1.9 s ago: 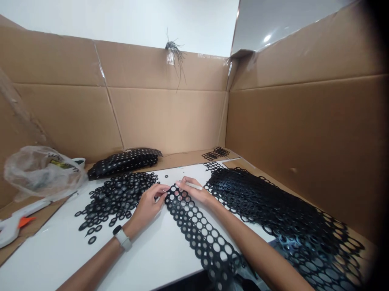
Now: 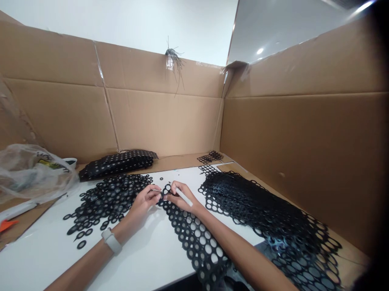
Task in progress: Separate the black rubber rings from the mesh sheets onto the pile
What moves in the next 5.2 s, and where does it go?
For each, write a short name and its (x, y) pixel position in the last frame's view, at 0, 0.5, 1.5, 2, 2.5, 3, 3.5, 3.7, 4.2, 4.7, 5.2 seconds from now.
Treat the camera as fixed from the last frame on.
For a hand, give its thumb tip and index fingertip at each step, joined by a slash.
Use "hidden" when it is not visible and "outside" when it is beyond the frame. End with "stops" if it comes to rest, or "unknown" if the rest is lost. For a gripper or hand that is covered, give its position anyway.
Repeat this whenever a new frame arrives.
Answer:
black rubber ring mesh sheet: (193, 234) (191, 233) (195, 235) (193, 232) (189, 226) (191, 224) (188, 226) (185, 227) (187, 225) (182, 222) (180, 220)
left hand: (160, 192)/(160, 190) (159, 190)/(158, 189) (167, 206)/(170, 202) (166, 203)/(169, 201) (162, 198)/(162, 198) (140, 185)/(141, 179) (165, 202)/(167, 198) (165, 200)/(165, 203) (144, 185)/(142, 180) (166, 197)/(165, 202) (155, 189)/(154, 196)
right hand: (165, 197)/(175, 194) (166, 197)/(174, 194) (175, 210)/(179, 195) (169, 205)/(178, 193) (166, 205)/(176, 194) (174, 206)/(181, 194) (167, 207)/(173, 197) (166, 208)/(173, 199) (169, 214)/(176, 197) (166, 205)/(177, 194) (166, 205)/(176, 194)

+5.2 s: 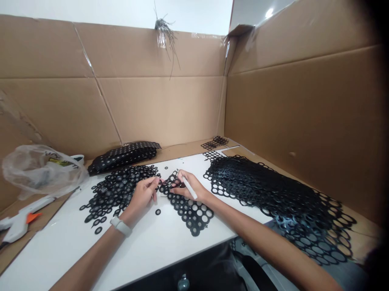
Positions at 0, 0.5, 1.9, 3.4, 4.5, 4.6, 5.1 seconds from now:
black rubber ring mesh sheet: (187, 205) (185, 203) (183, 200) (180, 197) (176, 188) stops
left hand: (160, 178)/(160, 185) (155, 178)/(154, 174) (152, 177)/(153, 175) (170, 186)/(172, 181) (166, 183)/(167, 180) (169, 185)/(171, 181) (160, 179)/(160, 182)

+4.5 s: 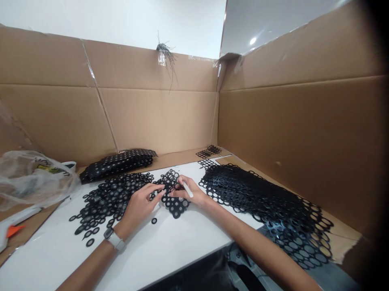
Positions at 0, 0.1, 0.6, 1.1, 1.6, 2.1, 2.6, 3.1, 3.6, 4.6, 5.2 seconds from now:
black rubber ring mesh sheet: (173, 196) (173, 196) (171, 193) (170, 190) (168, 188) (167, 186) (165, 187) (168, 186) (166, 187) (166, 185) (167, 182)
left hand: (163, 191)/(164, 187) (166, 193)/(167, 189) (157, 187)/(156, 190) (161, 192)/(162, 190) (163, 192)/(162, 191) (162, 191)/(160, 196) (150, 185)/(150, 182) (167, 195)/(165, 188) (167, 194)/(166, 188) (139, 182)/(139, 182) (169, 196)/(165, 192)

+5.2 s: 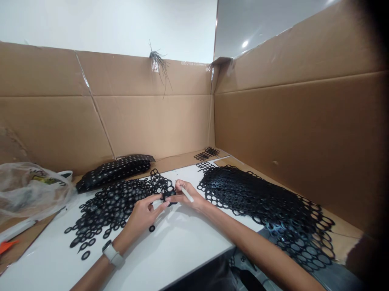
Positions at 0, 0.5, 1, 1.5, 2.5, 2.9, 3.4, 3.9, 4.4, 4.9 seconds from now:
left hand: (166, 202)/(163, 198) (164, 202)/(162, 208) (162, 206)/(161, 206) (163, 208)/(160, 205) (161, 201)/(159, 207) (143, 194)/(145, 194) (161, 197)/(160, 191) (164, 199)/(164, 190) (160, 200)/(167, 193) (163, 201)/(167, 194)
right hand: (168, 201)/(180, 192) (168, 202)/(180, 195) (169, 204)/(179, 199) (166, 205)/(177, 199) (166, 200)/(179, 197) (170, 196)/(183, 194) (174, 192)/(184, 192) (169, 198)/(178, 191) (168, 204)/(176, 195) (168, 205)/(175, 196)

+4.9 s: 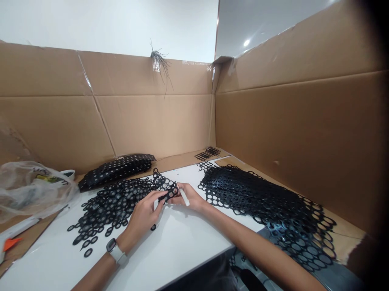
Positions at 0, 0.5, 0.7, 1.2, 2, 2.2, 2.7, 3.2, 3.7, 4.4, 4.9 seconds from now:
black rubber ring mesh sheet: (166, 187) (164, 186) (165, 187) (166, 189) (177, 188) (184, 195) (180, 213) (182, 209) stops
white craft knife: (184, 196) (185, 199) (184, 199) (186, 196) (217, 213) (224, 227) (230, 247) (226, 248) (222, 251) (219, 253) (214, 259)
left hand: (164, 200)/(168, 193) (167, 201)/(166, 199) (163, 195)/(162, 197) (127, 188)/(125, 187) (178, 220)/(187, 207) (171, 203)/(167, 185) (176, 213)/(175, 217) (185, 238)/(185, 232) (186, 237)/(188, 231) (185, 231)/(189, 231) (184, 231)/(188, 234)
right hand: (169, 204)/(176, 195) (171, 205)/(178, 195) (172, 206)/(176, 195) (171, 195)/(176, 194) (188, 199)/(206, 203) (192, 210)/(211, 216) (195, 231)/(215, 234) (194, 229)/(212, 236) (193, 233)/(208, 238) (193, 230)/(208, 237) (193, 238)/(207, 244)

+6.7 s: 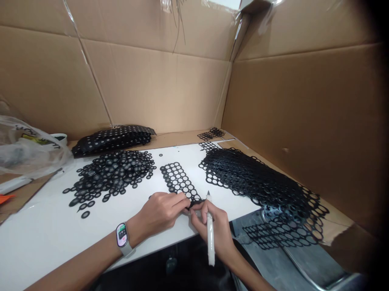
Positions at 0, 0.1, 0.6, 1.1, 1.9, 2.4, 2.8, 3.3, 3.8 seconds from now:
white craft knife: (210, 234) (208, 238) (215, 232) (215, 232) (211, 234) (211, 236) (212, 231) (220, 230) (221, 229)
left hand: (181, 203)/(186, 208) (181, 203)/(187, 209) (187, 206)/(189, 202) (189, 207)/(186, 201) (184, 205)/(186, 206) (181, 204)/(184, 208) (183, 204)/(184, 209) (188, 204)/(186, 202) (186, 205)/(193, 198)
right hand: (193, 213)/(205, 222) (191, 214)/(203, 224) (195, 206)/(208, 218) (195, 206)/(209, 217) (193, 211)/(206, 221) (193, 212)/(206, 221) (194, 212)/(207, 220) (196, 205)/(211, 216) (198, 202)/(213, 214)

